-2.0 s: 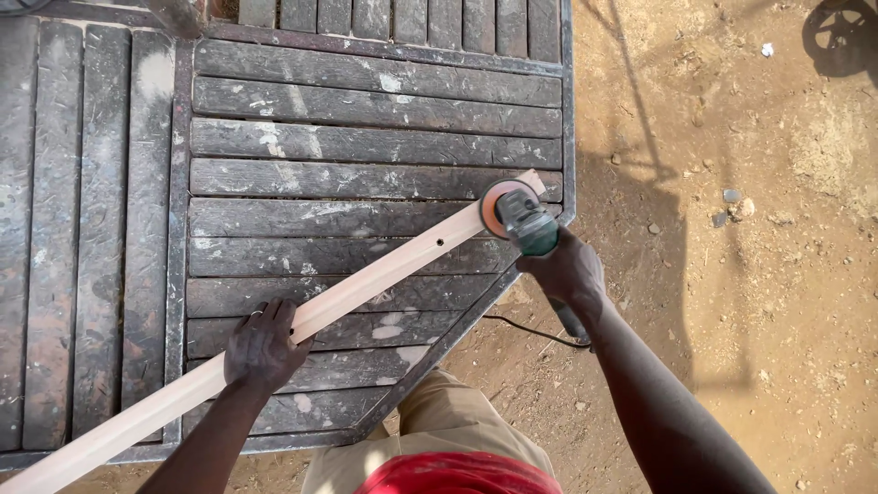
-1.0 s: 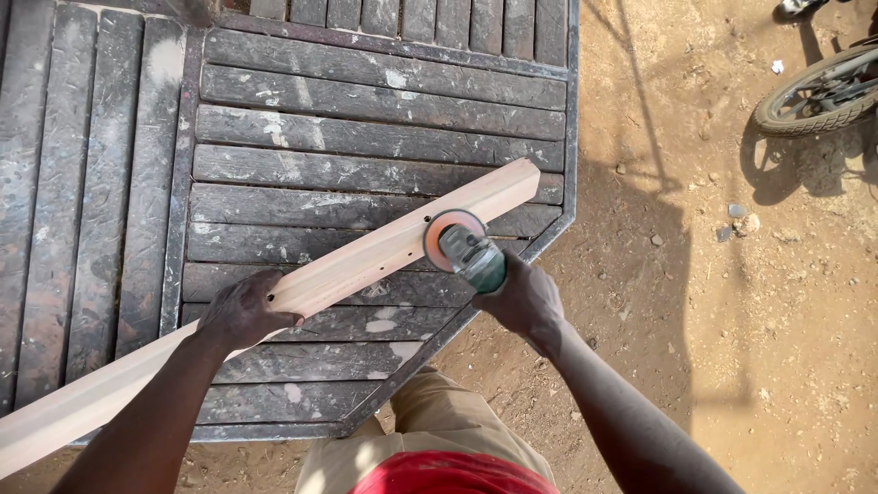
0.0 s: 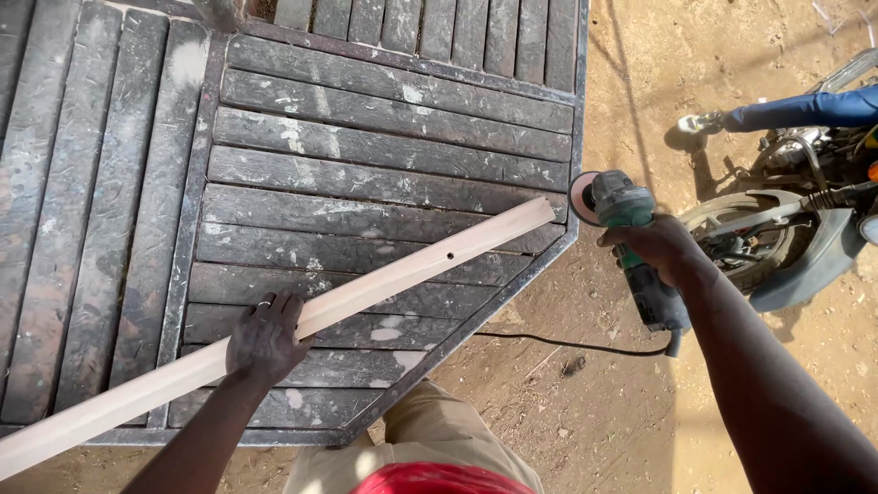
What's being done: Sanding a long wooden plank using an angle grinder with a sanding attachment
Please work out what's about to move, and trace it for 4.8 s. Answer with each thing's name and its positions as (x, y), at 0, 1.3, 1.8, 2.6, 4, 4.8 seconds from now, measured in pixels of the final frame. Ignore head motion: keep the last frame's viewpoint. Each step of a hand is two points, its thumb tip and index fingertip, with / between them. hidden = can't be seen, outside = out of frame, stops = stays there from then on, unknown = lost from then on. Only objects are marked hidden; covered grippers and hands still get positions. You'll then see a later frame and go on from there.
long pale wooden plank: (254, 346) (131, 397) (165, 380) (324, 323) (118, 435) (201, 351)
green and black angle grinder: (634, 247) (174, 392) (496, 302) (567, 262) outside (284, 383)
left hand: (319, 337)/(301, 307) outside outside (325, 355)/(296, 319) outside outside
right hand: (602, 240)/(618, 238) (150, 438)/(202, 409) (456, 312)/(486, 299) (531, 271)/(552, 267) outside (270, 420)/(300, 401)

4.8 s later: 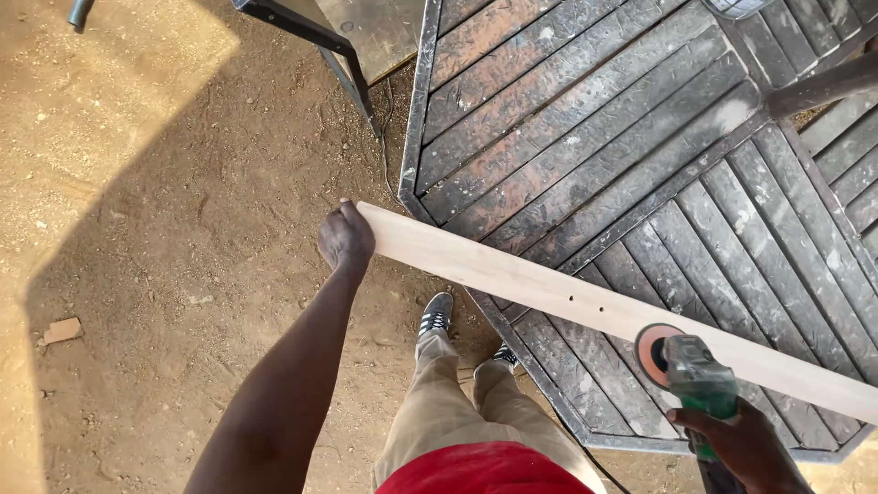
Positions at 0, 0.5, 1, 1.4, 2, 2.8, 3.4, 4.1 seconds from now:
long pale wooden plank: (638, 321) (638, 321) (590, 294) (635, 318) (677, 336) (663, 341) (568, 349) (674, 385)
green and black angle grinder: (707, 405) (715, 371) (489, 267) (452, 252) (815, 431) outside (751, 437) (673, 387)
left hand: (341, 196)/(359, 220) (320, 220)/(353, 219) (311, 239)/(345, 228) (316, 255)/(345, 243) (395, 258)/(347, 244) (632, 355)/(664, 316) (503, 359)/(520, 310) (637, 348)/(621, 301)
right hand: (673, 417)/(688, 420) (675, 360)/(678, 350) (452, 282)/(469, 270) (411, 271)/(440, 249) (776, 411)/(796, 422) outside (714, 427)/(723, 420) (664, 412)/(667, 400)

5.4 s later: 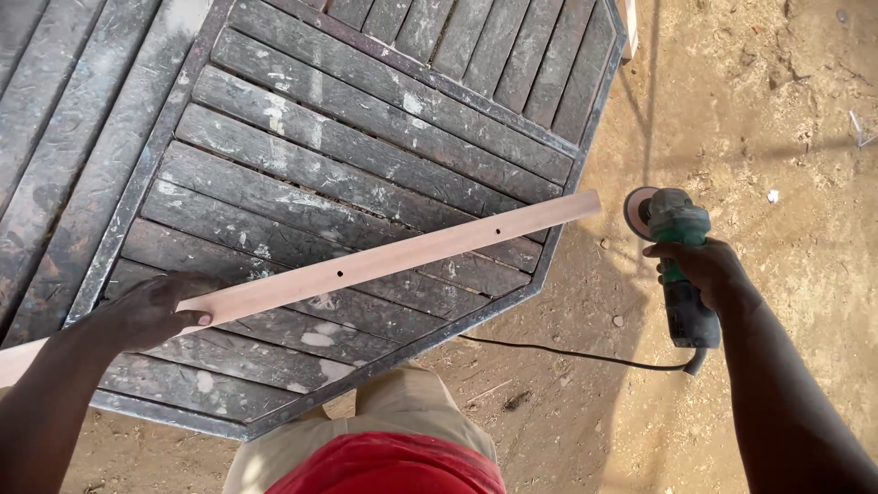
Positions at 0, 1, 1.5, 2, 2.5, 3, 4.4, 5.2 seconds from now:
long pale wooden plank: (261, 295) (56, 356) outside outside outside outside (69, 336) outside
green and black angle grinder: (682, 263) (408, 275) outside outside outside outside (259, 285) outside
left hand: (208, 319)/(221, 286) outside outside outside outside outside outside outside
right hand: (646, 255)/(663, 255) (374, 290)/(392, 276) outside outside outside outside (222, 293)/(264, 285) outside

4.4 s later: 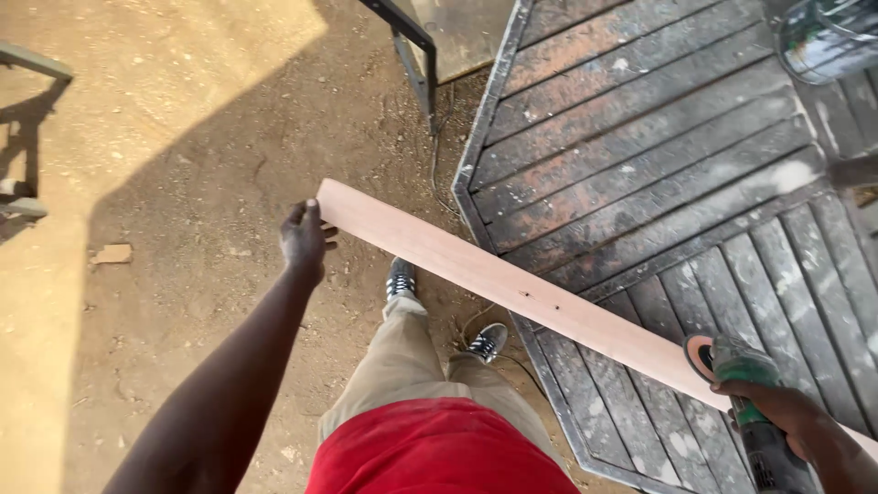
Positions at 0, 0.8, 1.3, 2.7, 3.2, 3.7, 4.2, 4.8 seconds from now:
long pale wooden plank: (604, 332) (481, 284) (516, 300) (664, 358) (648, 354) (598, 355) (592, 360) (614, 367)
green and black angle grinder: (752, 409) (398, 215) (447, 251) hidden hidden (801, 436) (724, 399) (706, 396)
left hand: (311, 201)/(322, 205) (276, 203)/(314, 200) (307, 222)/(327, 220) (548, 341)/(591, 299) (568, 336)/(598, 307) (511, 348)/(540, 313) (472, 334)/(498, 295) (495, 346)/(518, 286)
right hand: (712, 386)/(727, 398) (363, 214)/(393, 204) (399, 256)/(438, 245) unknown

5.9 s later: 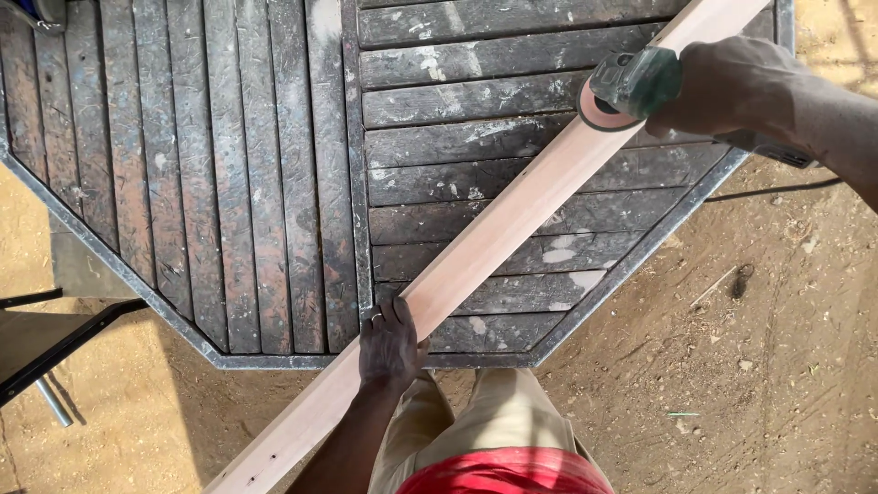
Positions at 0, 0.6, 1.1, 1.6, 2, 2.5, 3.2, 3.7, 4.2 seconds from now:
long pale wooden plank: (487, 244) (431, 288) (445, 268) (438, 268) (443, 260) (442, 252) (452, 267) (460, 264) (470, 256)
green and black angle grinder: (672, 89) (474, 249) (675, 51) (662, 226) (656, 310) (726, 183) outside (648, 122) outside
left hand: (426, 342)/(396, 303) (393, 365)/(364, 332) (393, 361)/(364, 329) (403, 348)/(368, 303) (460, 287)/(432, 242) (505, 236)/(468, 190) (521, 245)/(489, 208) stops
right hand: (645, 127)/(689, 122) (477, 273)/(488, 247) (642, 92)/(681, 61) (623, 233)/(649, 212) (597, 321)/(654, 309) (679, 203)/(728, 182) (791, 13)/outside (660, 147)/(672, 109) outside

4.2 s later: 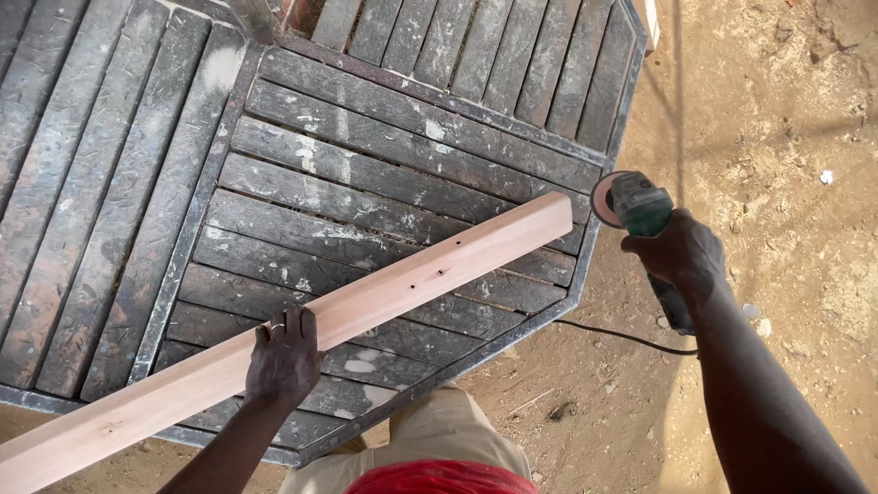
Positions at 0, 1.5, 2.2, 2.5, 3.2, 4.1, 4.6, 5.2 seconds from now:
long pale wooden plank: (268, 350) (280, 344) (288, 347) (282, 343) (266, 330) (228, 331) (200, 336) (229, 326)
green and black angle grinder: (652, 236) (582, 253) (667, 226) (663, 277) (654, 280) (595, 231) (354, 282) (591, 223)
left hand: (321, 354)/(304, 314) (324, 352)/(302, 318) (322, 349)/(305, 329) (320, 351)/(301, 312) (303, 334)/(303, 295) (238, 345)/(196, 313) (229, 340)/(190, 306) (233, 342)/(204, 312)
right hand: (621, 245)/(657, 230) (559, 272)/(585, 247) (639, 244)/(671, 233) (632, 280)/(656, 282) (619, 283)/(659, 277) (565, 240)/(597, 238) (335, 317)/(368, 282) (562, 233)/(589, 228)

